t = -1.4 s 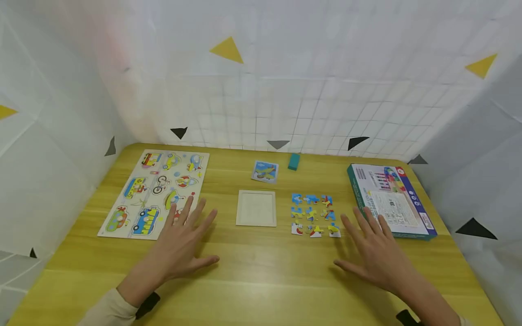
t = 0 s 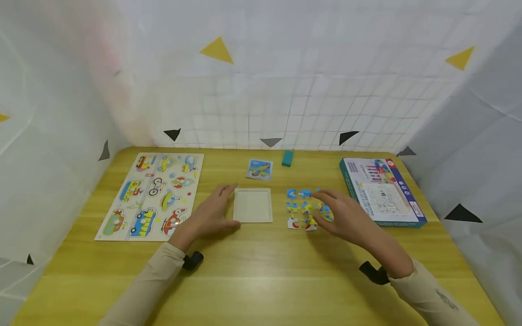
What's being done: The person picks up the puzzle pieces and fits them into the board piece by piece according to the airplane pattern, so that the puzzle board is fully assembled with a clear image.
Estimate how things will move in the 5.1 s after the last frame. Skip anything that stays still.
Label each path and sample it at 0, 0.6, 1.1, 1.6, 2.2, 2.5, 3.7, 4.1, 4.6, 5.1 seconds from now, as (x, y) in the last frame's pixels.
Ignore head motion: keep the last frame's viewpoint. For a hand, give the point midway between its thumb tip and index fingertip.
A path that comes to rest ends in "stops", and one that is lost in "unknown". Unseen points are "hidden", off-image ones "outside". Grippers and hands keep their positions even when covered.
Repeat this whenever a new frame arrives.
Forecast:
blue corner puzzle piece: (292, 194) (292, 194) (292, 194) (292, 194) (291, 192) (291, 193) (278, 188) (268, 189) (260, 192) (253, 194)
right hand: (317, 207) (307, 198) (302, 194) (294, 194) (291, 195) (291, 196) (280, 192) (269, 192) (261, 196) (255, 197)

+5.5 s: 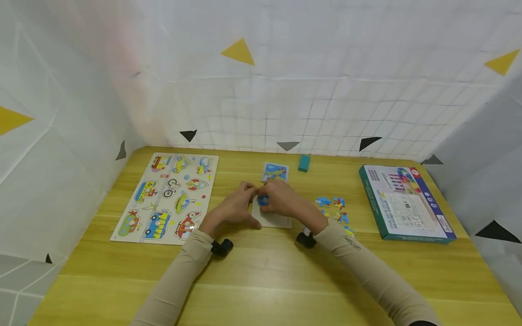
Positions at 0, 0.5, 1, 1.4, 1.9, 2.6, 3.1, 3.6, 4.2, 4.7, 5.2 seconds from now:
right hand: (265, 204) (263, 202) (261, 200) (270, 197) (285, 196) (303, 196) (314, 197) (324, 199) stops

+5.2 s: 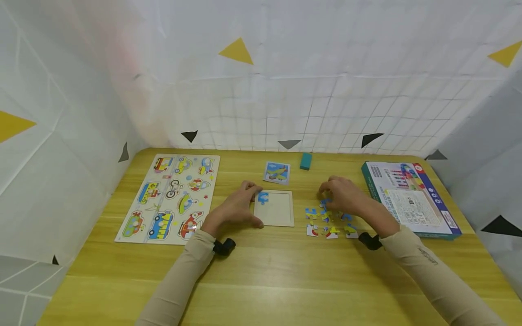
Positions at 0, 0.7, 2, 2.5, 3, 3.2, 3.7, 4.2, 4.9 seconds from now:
blue edge puzzle piece: (325, 201) (326, 202) (311, 191) (304, 191) (298, 191) (295, 192) (288, 193) (282, 192) (275, 194)
right hand: (327, 200) (328, 204) (313, 194) (307, 194) (301, 194) (297, 195) (290, 195) (284, 194) (277, 197)

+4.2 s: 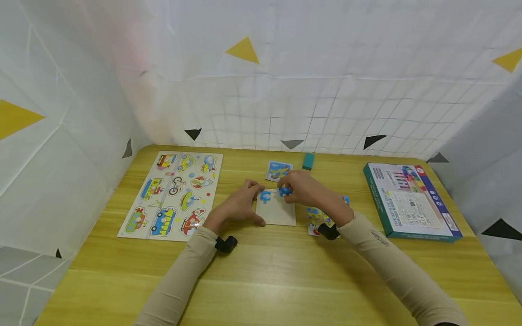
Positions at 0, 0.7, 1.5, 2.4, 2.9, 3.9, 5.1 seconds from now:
right hand: (287, 193) (280, 196) (278, 198) (279, 199) (278, 199) (304, 191) (344, 196)

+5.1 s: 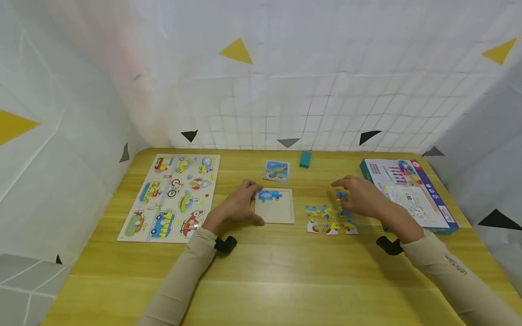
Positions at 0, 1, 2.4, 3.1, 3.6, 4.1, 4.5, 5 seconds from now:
blue puzzle piece with red and yellow airplane tail: (341, 196) (342, 195) (331, 189) (321, 188) (311, 189) (304, 190) (299, 191) (291, 192)
right hand: (341, 193) (341, 197) (331, 192) (320, 191) (311, 192) (305, 193) (300, 193) (293, 195)

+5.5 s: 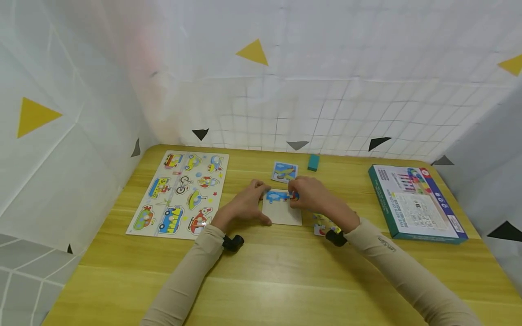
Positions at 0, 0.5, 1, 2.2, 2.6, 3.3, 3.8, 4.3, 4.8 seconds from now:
blue and yellow puzzle piece: (319, 213) (319, 213) (319, 213) (319, 213) (319, 213) (316, 210) (314, 209) (310, 203) (298, 202)
right hand: (297, 199) (295, 199) (292, 201) (316, 203) (318, 210) (317, 212) (316, 212) (311, 206) (298, 205)

